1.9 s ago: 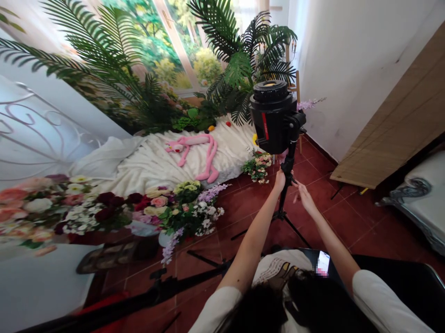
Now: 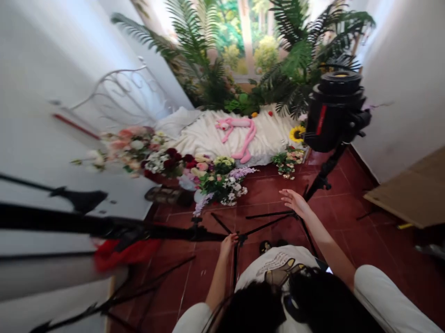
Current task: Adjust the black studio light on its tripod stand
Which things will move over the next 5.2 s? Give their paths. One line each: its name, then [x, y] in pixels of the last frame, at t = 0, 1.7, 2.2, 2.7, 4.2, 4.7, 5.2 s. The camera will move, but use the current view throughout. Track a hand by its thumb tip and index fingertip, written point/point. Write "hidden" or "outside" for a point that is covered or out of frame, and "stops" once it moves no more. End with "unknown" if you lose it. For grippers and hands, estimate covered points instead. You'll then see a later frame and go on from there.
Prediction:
black dome reflector lamp on tripod stand: [63, 220] outside outside outside outside outside outside
left hand: [233, 228]/[236, 234] [172, 236]/[191, 226] stops
right hand: [287, 191]/[284, 190] [187, 219]/[202, 222] unknown

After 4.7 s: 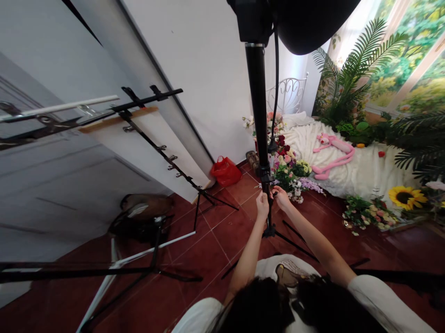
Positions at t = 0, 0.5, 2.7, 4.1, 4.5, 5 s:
black dome reflector lamp on tripod stand: [261, 28] [262, 30] [277, 75] [278, 74] stops
right hand: [273, 194]/[274, 188] [276, 188]/[278, 186] [261, 201]/[268, 174] [271, 191]/[272, 190] [273, 190]/[271, 193] [275, 192]/[271, 193]

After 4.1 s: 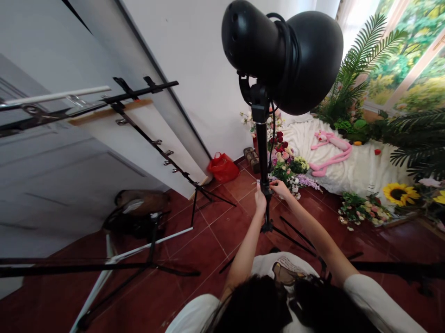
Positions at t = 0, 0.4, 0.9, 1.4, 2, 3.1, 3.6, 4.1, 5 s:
black dome reflector lamp on tripod stand: [277, 67] [277, 66] [277, 64] [277, 64] [279, 64] [313, 196] stops
left hand: [259, 182]/[269, 188] [259, 182]/[268, 189] [258, 184]/[269, 188] [259, 184]/[269, 189] [258, 190]/[265, 190] [392, 239]/[393, 244] [427, 264]/[424, 272] [427, 264]/[424, 270] [422, 255]/[419, 263]
right hand: [269, 186]/[270, 186] [270, 186]/[268, 189] [273, 187]/[268, 189] [271, 186]/[271, 188] [271, 188]/[272, 189] [390, 271]/[392, 271] [426, 292]/[422, 291] [419, 283]/[417, 292] [421, 253]/[425, 259]

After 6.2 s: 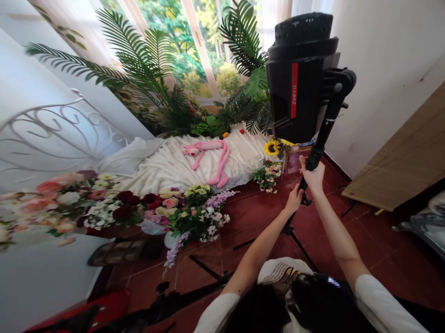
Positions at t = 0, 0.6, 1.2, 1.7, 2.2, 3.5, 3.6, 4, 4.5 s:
black studio light with red stripe on tripod stand: [302, 83] [296, 89] [295, 88] [293, 88] stops
right hand: [299, 157]/[302, 163] [302, 179]/[305, 173] [305, 210]/[302, 208] [308, 211]/[305, 203] [303, 217]/[300, 211] [312, 205]/[306, 201] [311, 204]/[307, 203] [311, 200]/[315, 206] [311, 197]/[313, 206]

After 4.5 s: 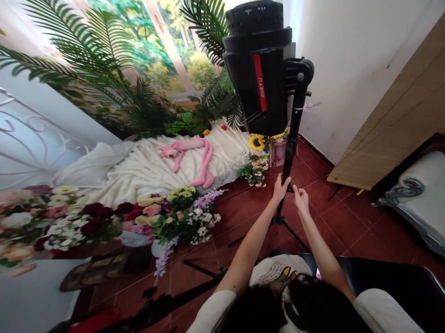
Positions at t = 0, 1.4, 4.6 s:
black studio light with red stripe on tripod stand: [261, 74] [257, 85] hidden
left hand: [289, 178]/[287, 177] [184, 289]/[183, 298] [142, 316]/[150, 301]
right hand: [294, 184]/[298, 193] [200, 244]/[209, 240] [197, 269]/[192, 274]

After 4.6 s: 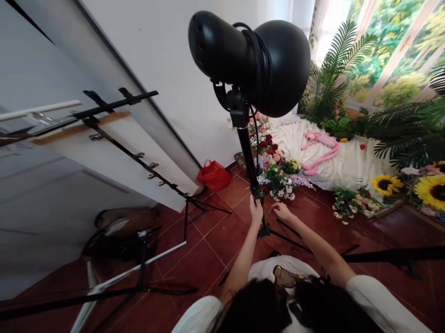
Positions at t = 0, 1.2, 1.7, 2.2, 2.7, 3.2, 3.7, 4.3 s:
black dome reflector lamp on tripod stand: [248, 70] [246, 39] [229, 29] [233, 20] [233, 20] [234, 25] [238, 45] [245, 54]
left hand: [256, 196]/[259, 195] [257, 197]/[256, 191] [259, 185]/[257, 191] [254, 189]/[260, 195] stops
right hand: [274, 208]/[271, 207] [241, 186]/[247, 190] [238, 169]/[244, 176] [267, 193]/[263, 191] [264, 194]/[258, 190] [259, 188]/[263, 189] unknown

